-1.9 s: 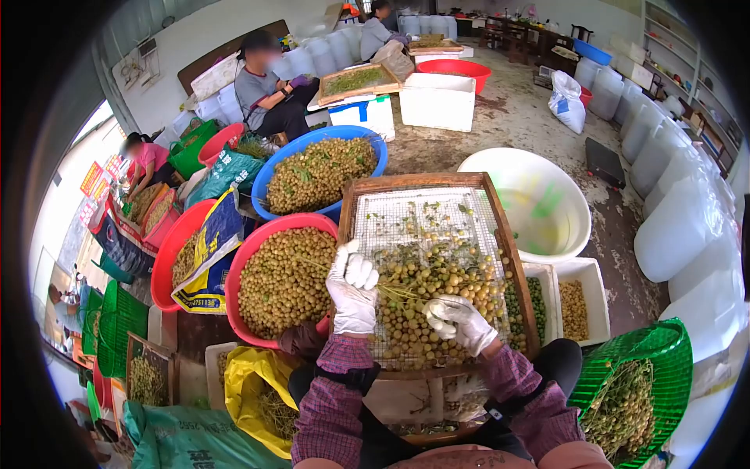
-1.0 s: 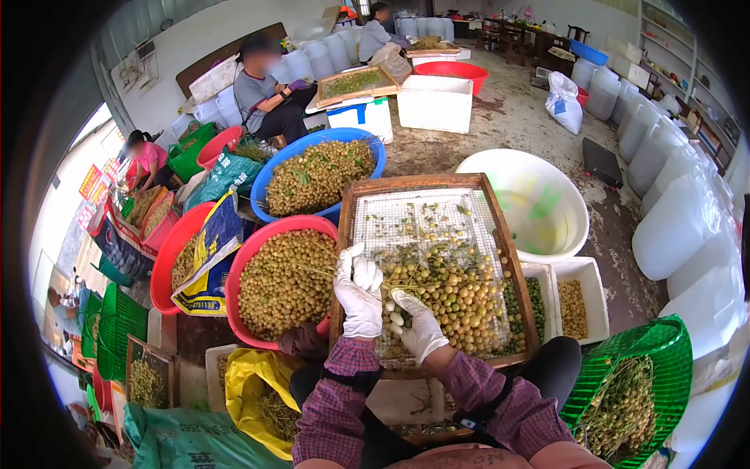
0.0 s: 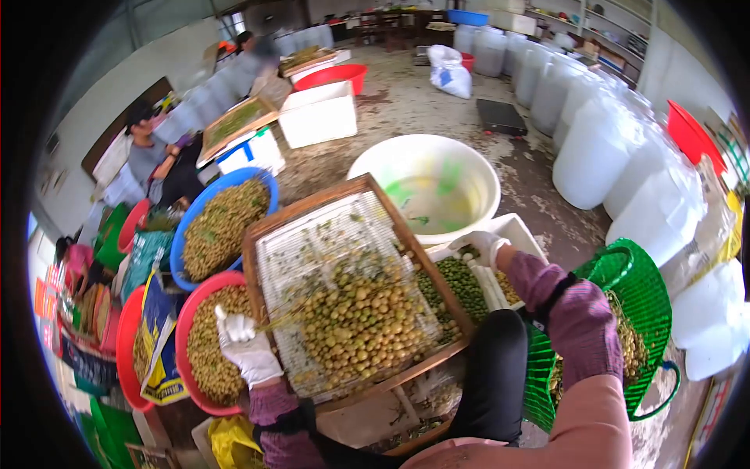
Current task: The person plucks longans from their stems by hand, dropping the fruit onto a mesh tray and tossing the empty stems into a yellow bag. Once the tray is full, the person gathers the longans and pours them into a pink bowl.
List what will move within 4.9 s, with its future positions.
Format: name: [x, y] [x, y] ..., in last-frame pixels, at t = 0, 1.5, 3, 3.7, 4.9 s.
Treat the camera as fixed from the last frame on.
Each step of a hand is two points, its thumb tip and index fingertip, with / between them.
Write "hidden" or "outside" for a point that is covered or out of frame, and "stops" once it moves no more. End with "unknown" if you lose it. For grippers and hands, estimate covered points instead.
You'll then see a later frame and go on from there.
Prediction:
thin branched longan stem: [260, 326] [286, 333] [193, 367] outside hidden
left hand: [219, 318]/[222, 311] [253, 310]/[262, 300] [154, 352]/[153, 340] [181, 461]/[189, 458] [334, 319]/[333, 303]
right hand: [454, 243]/[451, 246] [456, 274]/[455, 273] [301, 387]/[290, 380] [291, 365]/[285, 352] [375, 294]/[372, 281]

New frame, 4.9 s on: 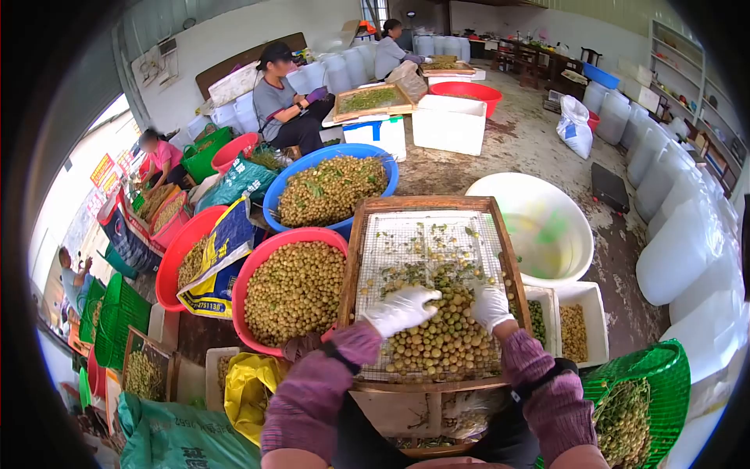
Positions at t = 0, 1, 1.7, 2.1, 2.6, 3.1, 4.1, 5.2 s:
left hand: [433, 311]/[435, 298] [447, 316]/[449, 300] [445, 310]/[451, 304] [432, 304]/[428, 295] [426, 324]/[416, 337] [423, 294]/[437, 292] [406, 290]/[428, 283] [311, 299]/[329, 294]
right hand: [471, 305]/[472, 293] [456, 298]/[452, 293] [464, 298]/[464, 294] [459, 306]/[460, 303] [480, 307]/[481, 305] [481, 271]/[473, 275] [466, 286]/[457, 285] [459, 295]/[429, 299]

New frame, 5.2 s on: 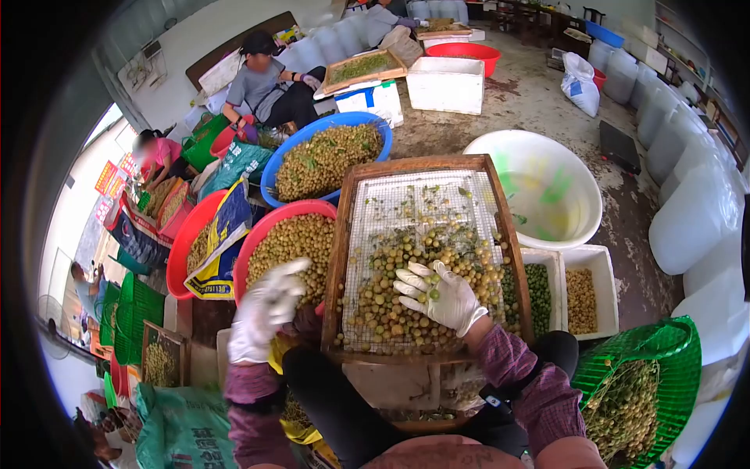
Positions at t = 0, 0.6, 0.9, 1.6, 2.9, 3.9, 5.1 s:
left hand: [276, 274]/[297, 267] [254, 323]/[251, 310] [384, 296]/[387, 287] [268, 335]/[267, 335] [368, 255]/[374, 258] [359, 245]/[365, 249] [365, 256]/[371, 252]
right hand: [440, 261]/[409, 266] [418, 273]/[410, 261] [433, 256]/[425, 254] [506, 251]/[505, 243] [399, 263]/[411, 262] [382, 269]/[381, 271] [386, 233]/[389, 236]

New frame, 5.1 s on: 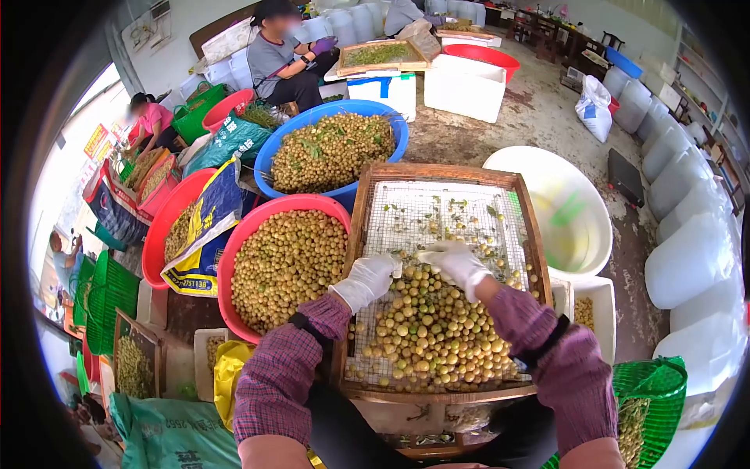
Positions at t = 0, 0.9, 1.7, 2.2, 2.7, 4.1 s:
left hand: [389, 278]/[396, 274] [396, 285]/[398, 279] [419, 294]/[418, 297] [417, 313]/[414, 308] [406, 297]/[412, 301] [424, 358]/[418, 359]
right hand: [425, 259]/[425, 261] [440, 270]/[442, 267] [423, 284]/[427, 288] [443, 287]/[441, 285] [442, 302]/[442, 299] [426, 339]/[425, 346]

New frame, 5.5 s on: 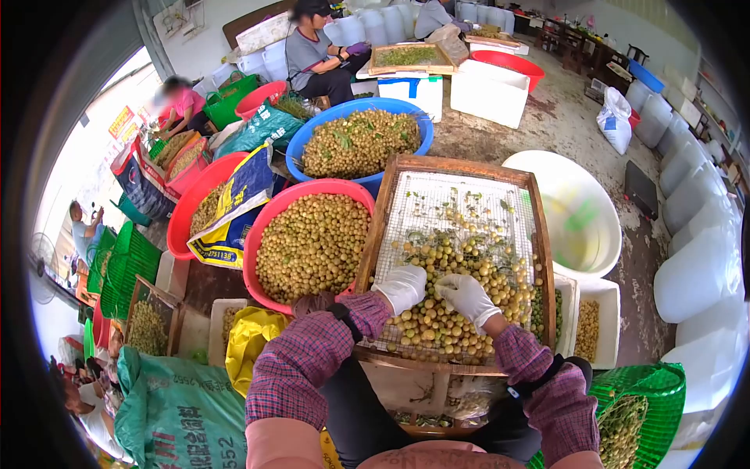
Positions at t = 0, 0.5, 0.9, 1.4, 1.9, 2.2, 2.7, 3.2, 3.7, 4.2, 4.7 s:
left hand: [425, 291]/[413, 287] [412, 296]/[408, 297] [400, 301]/[398, 295] [444, 252]/[450, 253] [469, 292]/[479, 285] [467, 298]/[471, 295] [441, 280]/[434, 279] [447, 361]/[460, 351] [439, 283]/[448, 261] [431, 294]/[444, 287] [454, 266]/[451, 263]
right hand: [438, 288]/[440, 289] [437, 270]/[437, 270] [425, 305]/[429, 302] [476, 253]/[463, 257] [517, 260]/[511, 268] [563, 255]/[560, 263] [552, 277]/[561, 260] [446, 301]/[463, 270] [513, 259]/[516, 257] [507, 255]/[513, 255] [431, 380]/[436, 376]

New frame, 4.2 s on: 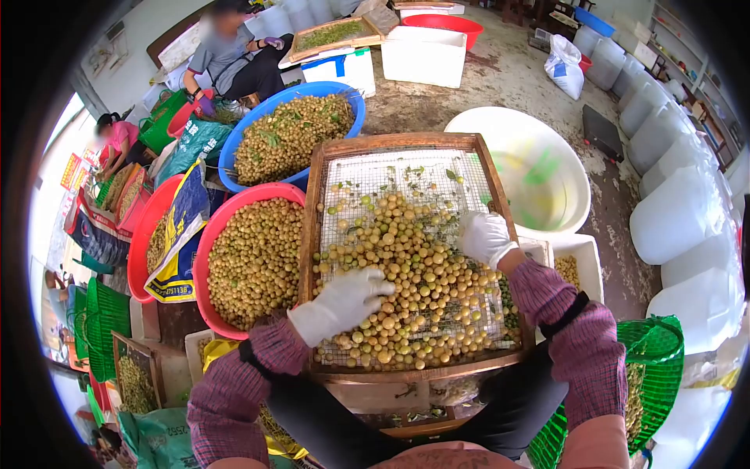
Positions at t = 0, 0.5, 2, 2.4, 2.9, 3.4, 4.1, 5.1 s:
left hand: [379, 302]/[393, 290] [403, 259]/[399, 257] [350, 374]/[359, 360] [355, 290]/[381, 283] [342, 269]/[349, 254] [353, 301]/[359, 297] [351, 294]/[353, 287] [338, 340]/[334, 332]
right hand: [462, 237]/[469, 235] [398, 400]/[403, 393] [392, 295]/[397, 290] [411, 255]/[403, 233] [380, 275]/[375, 271] [381, 281]/[385, 276] [372, 329]/[367, 321] [436, 281]/[421, 265]

